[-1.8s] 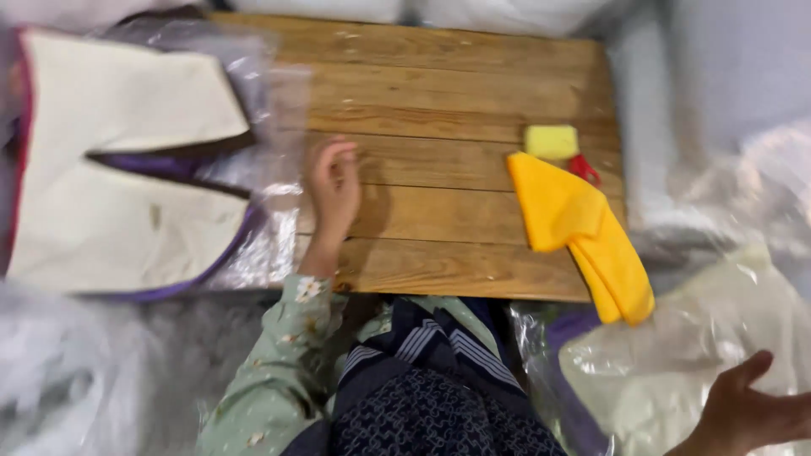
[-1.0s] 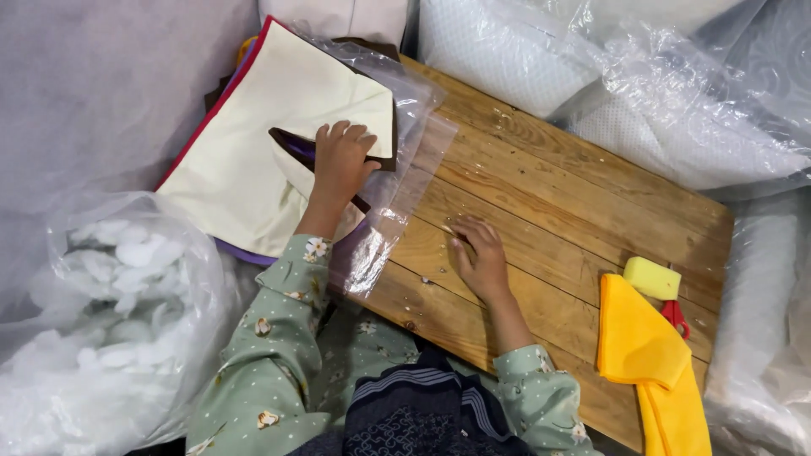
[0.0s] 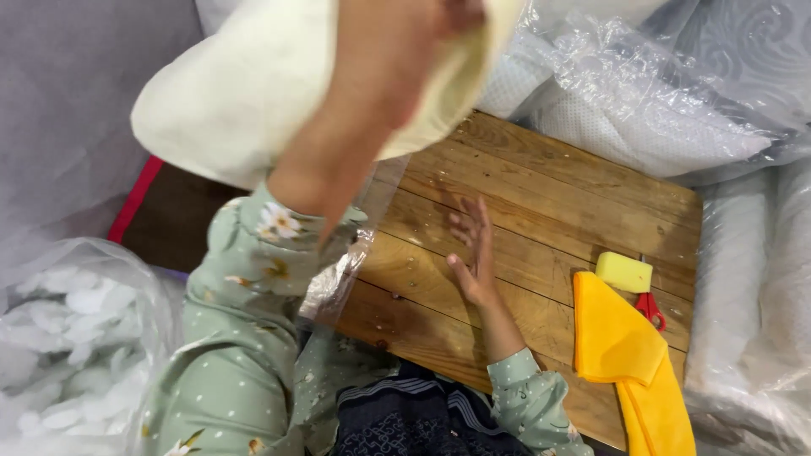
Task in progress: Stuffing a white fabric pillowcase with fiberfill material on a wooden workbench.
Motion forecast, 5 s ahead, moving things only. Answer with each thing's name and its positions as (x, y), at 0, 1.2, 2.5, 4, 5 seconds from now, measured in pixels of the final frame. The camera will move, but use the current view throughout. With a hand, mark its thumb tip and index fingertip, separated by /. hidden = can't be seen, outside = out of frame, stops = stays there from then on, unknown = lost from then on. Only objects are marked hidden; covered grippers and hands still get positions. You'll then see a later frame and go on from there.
cream fabric pillowcase: hidden (467, 176) (477, 171) (504, 188) (516, 182)
right hand: (450, 251)/(483, 202) (521, 213)/(522, 206) (506, 221)/(519, 202) (480, 226)/(485, 206) (482, 216)/(493, 214)

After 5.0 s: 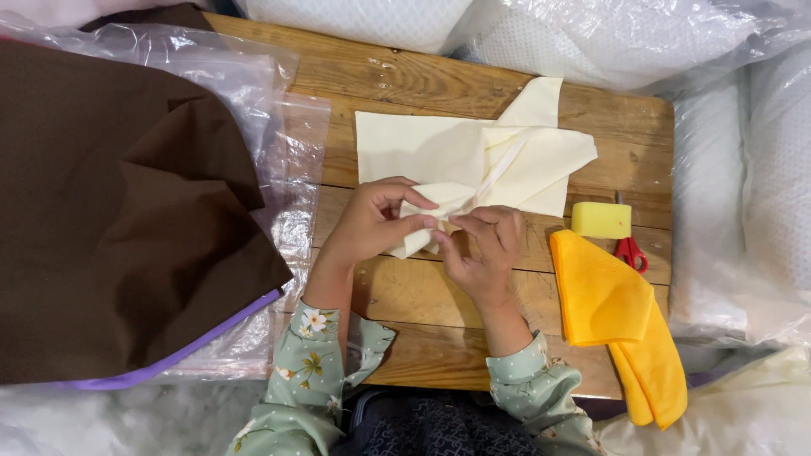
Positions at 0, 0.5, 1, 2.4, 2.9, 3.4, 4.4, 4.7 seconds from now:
cream fabric pillowcase: (471, 165) (470, 163) (473, 161) (445, 167) (448, 166) (432, 159) (421, 168) (437, 171)
left hand: (431, 222)/(433, 204) (446, 244)/(445, 228) (447, 231)/(448, 223) (273, 136)/(266, 141) (277, 135)/(269, 142) (459, 196)/(459, 186) (469, 212)/(473, 208) (390, 169)/(395, 164)
right hand: (438, 223)/(451, 218) (438, 226)/(443, 224) (442, 221)/(449, 225) (578, 189)/(574, 191) (571, 185)/(574, 186) (530, 193)/(530, 199) (490, 222)/(485, 233) (596, 244)/(598, 266)

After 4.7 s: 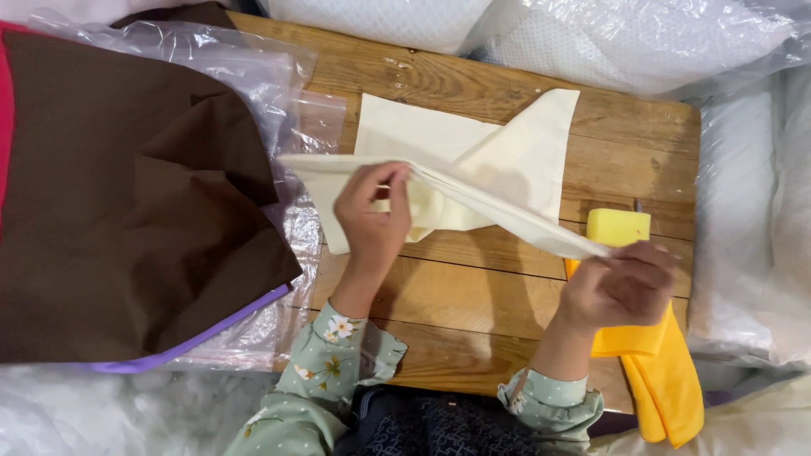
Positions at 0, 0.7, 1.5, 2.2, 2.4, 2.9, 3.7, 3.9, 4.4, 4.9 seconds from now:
cream fabric pillowcase: (450, 175) (460, 174) (425, 191) (471, 216) (666, 316) (445, 240) (449, 245) (441, 241) (447, 264) (470, 318)
left hand: (403, 172)/(408, 167) (338, 151)/(339, 148) (268, 194)/(249, 190) (177, 158)/(195, 136) outside (334, 366)/(323, 357) (328, 321)/(334, 331) (322, 315)/(321, 304) (394, 342)/(351, 267) (316, 312)/(357, 256)
right hand: (612, 255)/(613, 278) (534, 206)/(557, 178) (502, 234)/(502, 187) (748, 194)/(748, 209) outside (537, 361)/(539, 347) (536, 345)/(528, 340) (528, 343)/(530, 337) (581, 295)/(557, 272) (581, 317)/(540, 300)

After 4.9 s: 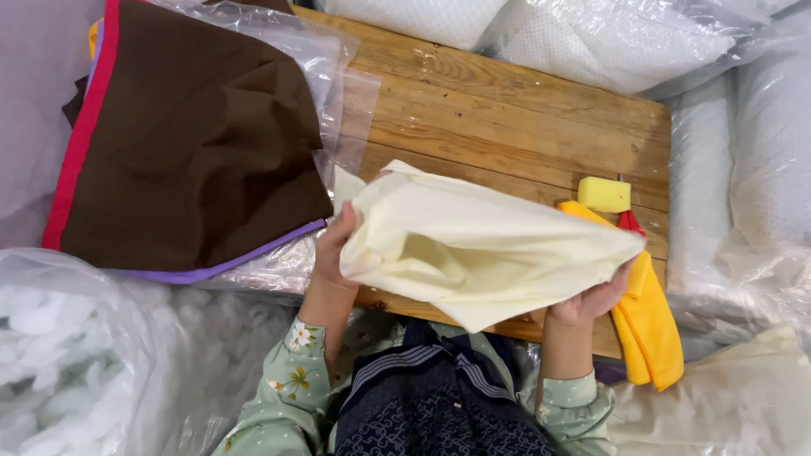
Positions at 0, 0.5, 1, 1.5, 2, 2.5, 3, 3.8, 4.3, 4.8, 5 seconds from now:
cream fabric pillowcase: (475, 247) (482, 250) (450, 236) (451, 256) (447, 263) (454, 249) (475, 244) (460, 233) (456, 231) stops
left hand: (355, 205)/(387, 173) (341, 220)/(361, 179) (373, 209)/(369, 197) (382, 223)/(371, 194) (352, 268)/(367, 270) (456, 266)/(476, 258) (400, 258)/(419, 245) (376, 238)/(399, 209) (378, 238)/(409, 197) (317, 311)/(308, 271) (47, 406)/outside
right hand: (570, 264)/(534, 254) (635, 265)/(599, 216) (565, 244)/(535, 227) (571, 282)/(577, 272) (479, 277)/(501, 252) (491, 283)/(492, 252) (529, 295)/(545, 224) (514, 272)/(493, 213) (499, 270)/(487, 217) (371, 320)/(344, 288) (169, 381)/(122, 371)

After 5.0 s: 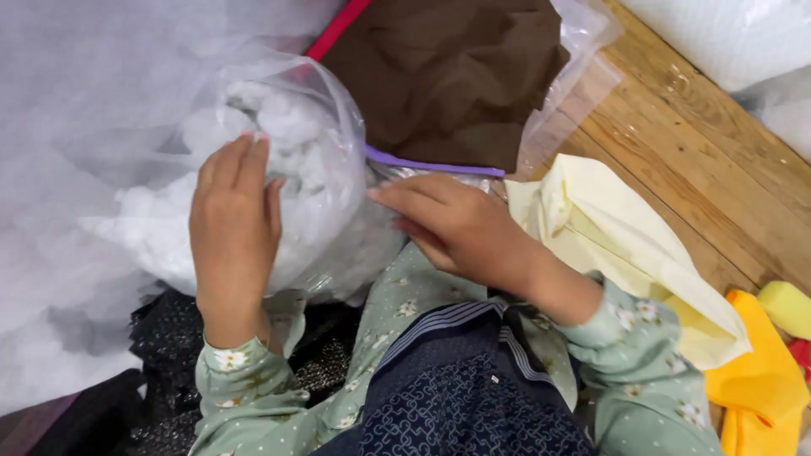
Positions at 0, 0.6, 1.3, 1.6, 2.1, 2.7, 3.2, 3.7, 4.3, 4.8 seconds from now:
cream fabric pillowcase: (627, 253) (627, 253) (627, 253) (627, 253) (627, 253) (627, 253) (627, 253) (627, 253) (592, 245) (615, 244)
clump of white fiberfill: hidden (280, 235) (323, 159) (629, 224) (598, 273) (588, 266) (591, 268) (596, 270) (604, 281) (614, 277)
left hand: (290, 191)/(274, 149) (278, 280)/(256, 222) (360, 202)/(324, 141) (652, 288)/(684, 216) (595, 282)/(624, 256) (566, 262)/(598, 264) (580, 264)/(591, 250) (577, 266)/(625, 229) (589, 271)/(608, 272) (604, 278)/(608, 246)
right hand: (396, 224)/(377, 196) (324, 258)/(275, 235) (378, 184)/(379, 129) (595, 287)/(609, 246) (603, 292)/(618, 260) (590, 296)/(602, 268) (628, 299)/(634, 262) (599, 277)/(608, 248) (701, 271)/(706, 266) (788, 306)/outside

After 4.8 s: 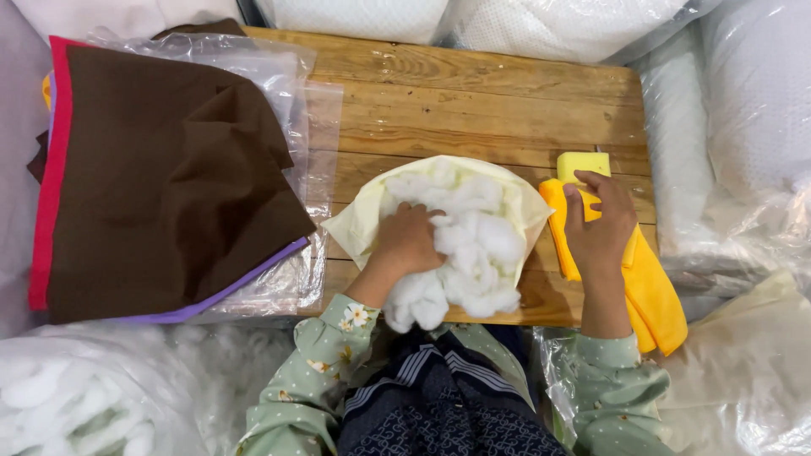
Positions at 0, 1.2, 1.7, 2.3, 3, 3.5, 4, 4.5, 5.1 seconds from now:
cream fabric pillowcase: (437, 222) (404, 176) (396, 202) (418, 217) (431, 204) (435, 229) stops
clump of white fiberfill: (456, 247) (436, 201) (441, 197) (444, 215) (424, 199) (457, 218) (451, 221) (449, 228) (452, 219)
left hand: (448, 256)/(436, 224) (354, 197)/(369, 186) (412, 241)/(439, 188) (424, 232)/(424, 221) (373, 227)/(359, 206) (396, 235)/(402, 226) (385, 229)/(394, 219) (421, 240)/(438, 212) (399, 230)/(408, 225)
right hand: (562, 190)/(571, 179) (389, 230)/(383, 206) (482, 203)/(492, 180) (532, 199)/(538, 194) (480, 229)/(485, 213) (421, 256)/(412, 234) (507, 213)/(504, 205) (473, 221)/(468, 216) (419, 258)/(416, 237)

